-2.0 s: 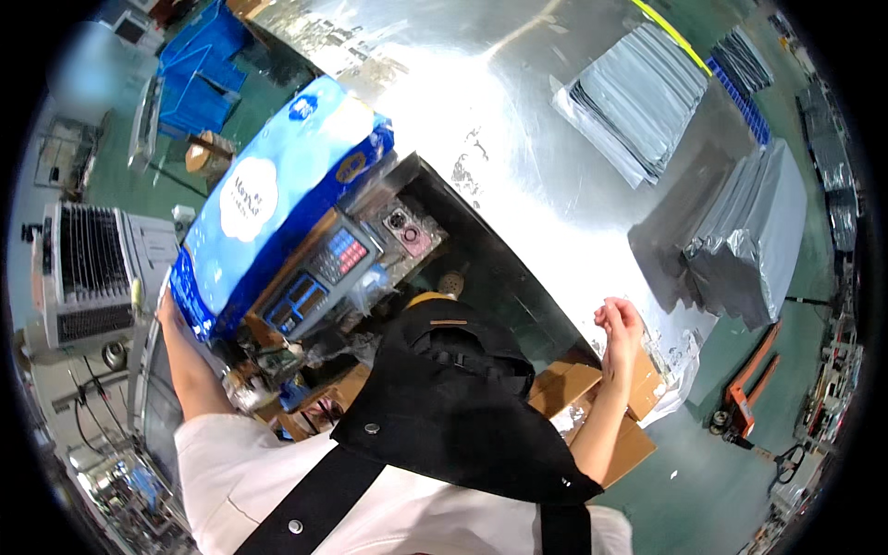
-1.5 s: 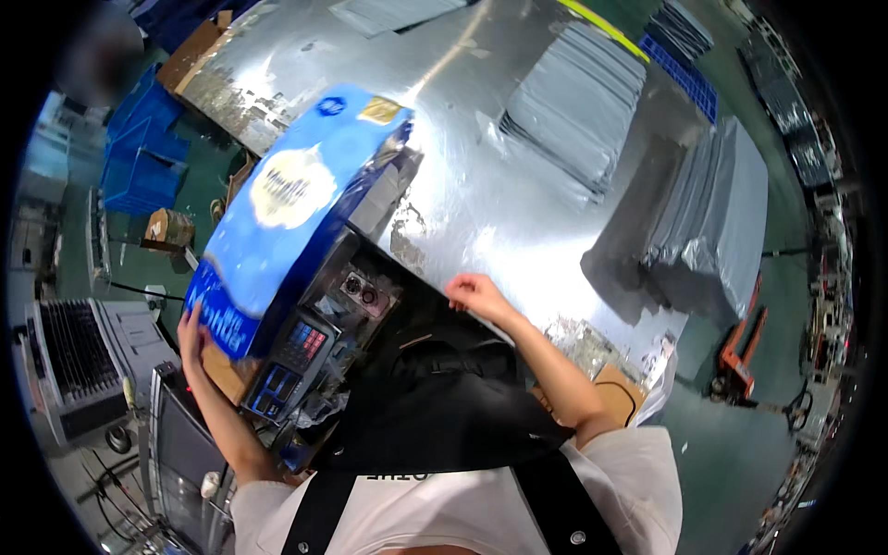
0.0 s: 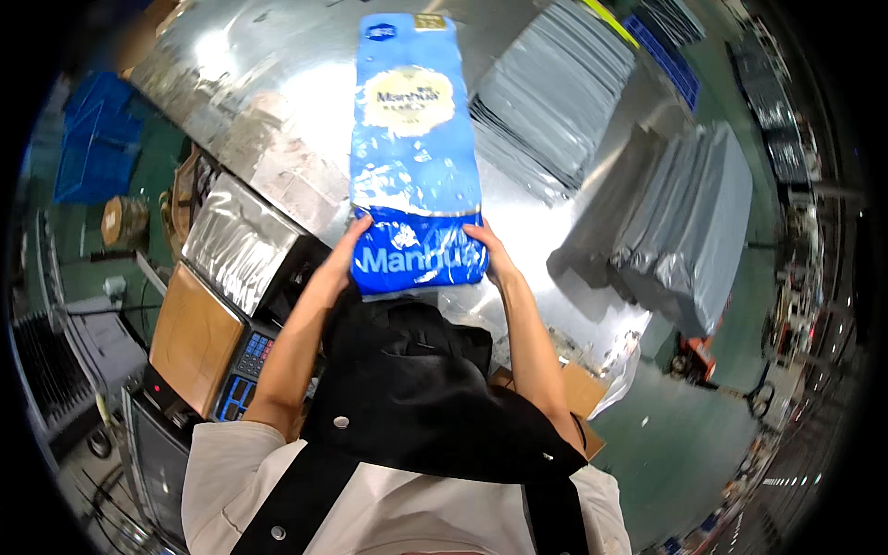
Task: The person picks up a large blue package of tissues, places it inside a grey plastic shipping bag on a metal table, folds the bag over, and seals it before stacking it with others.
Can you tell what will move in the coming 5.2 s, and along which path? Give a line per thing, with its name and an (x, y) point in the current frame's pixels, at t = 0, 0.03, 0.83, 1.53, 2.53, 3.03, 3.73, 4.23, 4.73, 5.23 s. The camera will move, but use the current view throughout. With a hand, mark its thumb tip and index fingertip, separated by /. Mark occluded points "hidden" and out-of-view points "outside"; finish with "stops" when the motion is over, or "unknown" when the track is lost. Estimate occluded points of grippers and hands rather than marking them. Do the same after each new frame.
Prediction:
blue Manhua tissue package: (413, 150) (415, 148) (512, 217) (533, 185) (514, 185) (484, 218) hidden hidden hidden hidden
grey plastic shipping bag: (558, 90) (558, 90) (558, 90) (553, 80) (561, 86) (540, 110) (520, 158) (512, 169) (496, 202) (494, 209)
left hand: (371, 221)/(382, 217) (375, 219)/(382, 212) (416, 232)/(405, 240) (510, 111)/(514, 107) (506, 89)/(503, 84) (471, 128)/(463, 127) (462, 284)/(465, 271) (392, 273)/(380, 287) (385, 266)/(384, 277) (385, 269)/(390, 270)
right hand: (471, 224)/(464, 209) (469, 225)/(468, 202) (545, 235)/(560, 233) (586, 107)/(594, 118) (595, 141)/(592, 137) (556, 188)/(560, 193) (476, 287)/(473, 291) (456, 293)/(461, 302) (435, 275)/(439, 267) (397, 271)/(398, 266)

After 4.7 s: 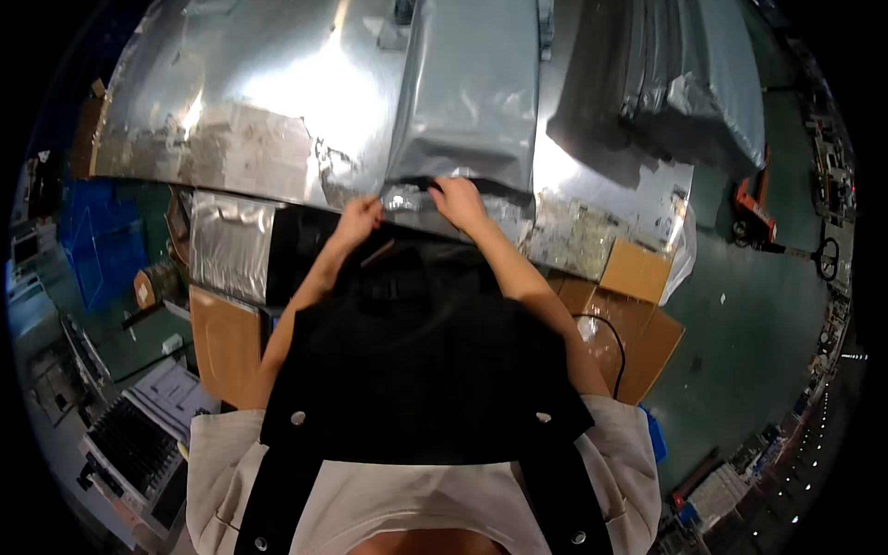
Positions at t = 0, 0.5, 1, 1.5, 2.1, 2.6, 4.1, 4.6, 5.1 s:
grey plastic shipping bag: (469, 97) (467, 104) (464, 111) (475, 104) (470, 74) (486, 55) (754, 37) stops
left hand: (380, 205)/(384, 216) (379, 207)/(385, 206) (372, 211)/(376, 215) (374, 154)/(413, 141) (379, 121)/(387, 117) (429, 48)/(437, 64) (564, 94)/(561, 104) (383, 238)/(386, 238) (382, 296)/(382, 296)
right hand: (430, 192)/(434, 183) (386, 202)/(386, 197) (579, 306)/(581, 302) (554, 169)/(537, 141) (541, 145)/(536, 144) (541, 78)/(536, 92) (698, 193)/(689, 187) (518, 202)/(521, 200) (488, 165)/(497, 177)

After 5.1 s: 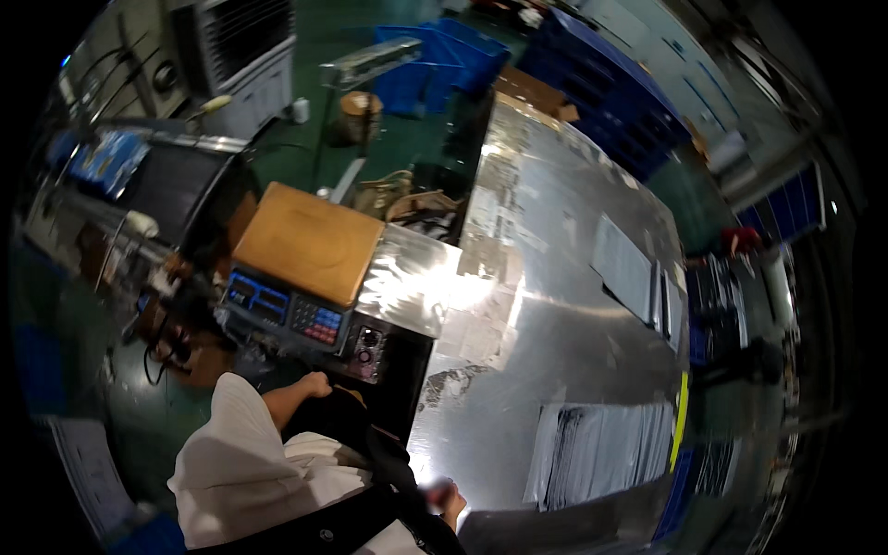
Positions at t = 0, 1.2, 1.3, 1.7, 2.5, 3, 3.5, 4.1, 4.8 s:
blue Manhua tissue package: (104, 160) (104, 160) (104, 160) (170, 198) (463, 318) (472, 324) (556, 414) (578, 481) (583, 479)
left hand: (328, 391)/(325, 388) (303, 369)/(305, 372) (285, 327)/(289, 328) (248, 225)/(237, 226) (417, 294)/(417, 267) (365, 218)/(365, 221) (437, 313)/(420, 294) (514, 412)/(510, 414) (582, 433)/(589, 433)
right hand: (451, 483)/(441, 489) (443, 477)/(449, 476) (444, 478)/(450, 477) (440, 481)/(443, 476) (442, 480)/(435, 478) (445, 467)/(436, 470) (503, 416)/(489, 392) (532, 499)/(540, 499) (614, 475)/(619, 482)

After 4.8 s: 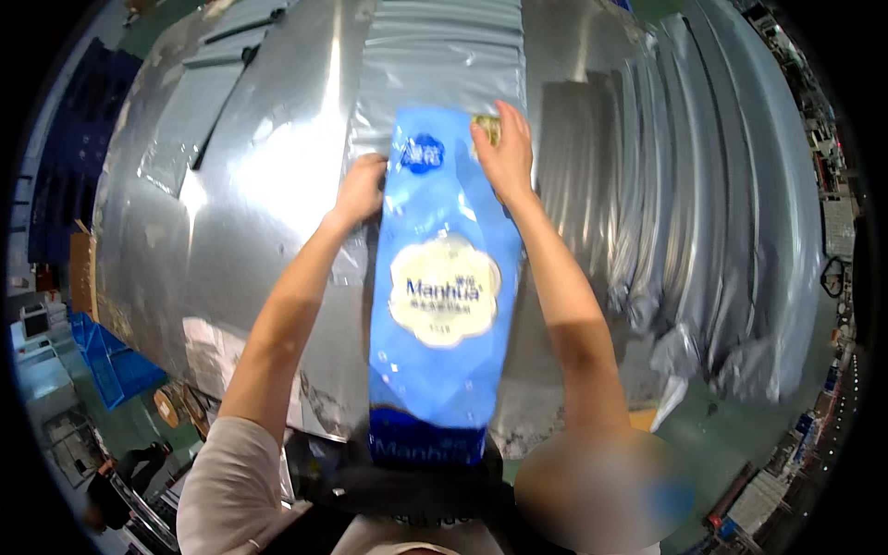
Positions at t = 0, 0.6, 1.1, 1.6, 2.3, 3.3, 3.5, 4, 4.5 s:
blue Manhua tissue package: (441, 284) (427, 294) (428, 308) (451, 306) hidden hidden hidden hidden hidden
grey plastic shipping bag: (441, 69) (435, 52) (442, 78) (439, 93) (436, 279) (432, 268) (433, 276) (427, 302) (430, 345)
left hand: (393, 183)/(395, 166) (405, 99)/(400, 97) (393, 158)/(389, 154) (393, 223)/(388, 224) (441, 432)/(440, 398) (376, 417)/(382, 422) (379, 415)/(386, 419) (370, 431)/(379, 422) (364, 426)/(370, 424)
right hand: (476, 130)/(498, 109) (432, 139)/(443, 149) (543, 157)/(552, 140) (519, 223)/(528, 223) (471, 420)/(475, 400) (414, 402)/(420, 389) (380, 428)/(379, 416) (411, 454)/(411, 451) (376, 437)/(373, 427)

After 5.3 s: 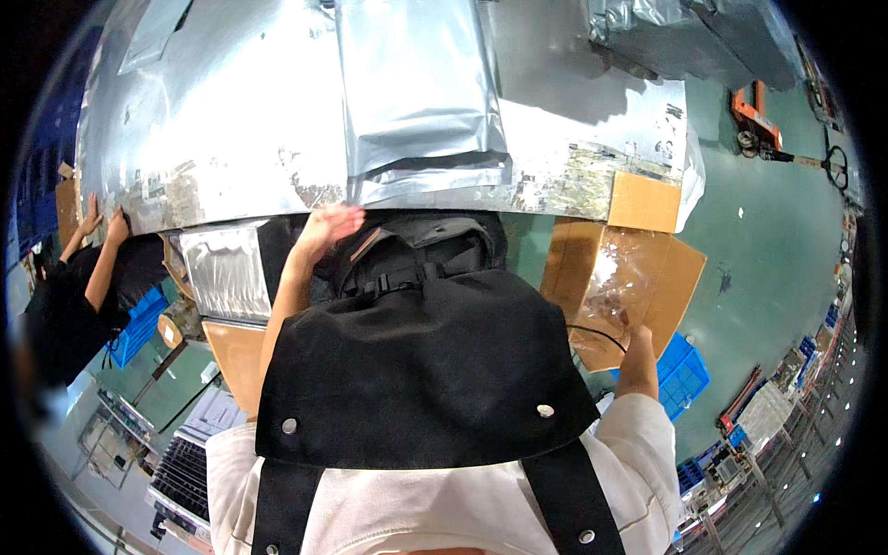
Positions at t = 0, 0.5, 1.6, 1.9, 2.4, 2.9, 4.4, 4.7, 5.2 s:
grey plastic shipping bag: (419, 90) (405, 68) outside outside hidden hidden hidden hidden hidden
left hand: (347, 214)/(355, 212) (346, 164)/(377, 150) (333, 20)/(360, 26) outside unknown
right hand: (622, 310)/(629, 298) (502, 128)/(462, 118) (464, 3)/(482, 6) outside unknown

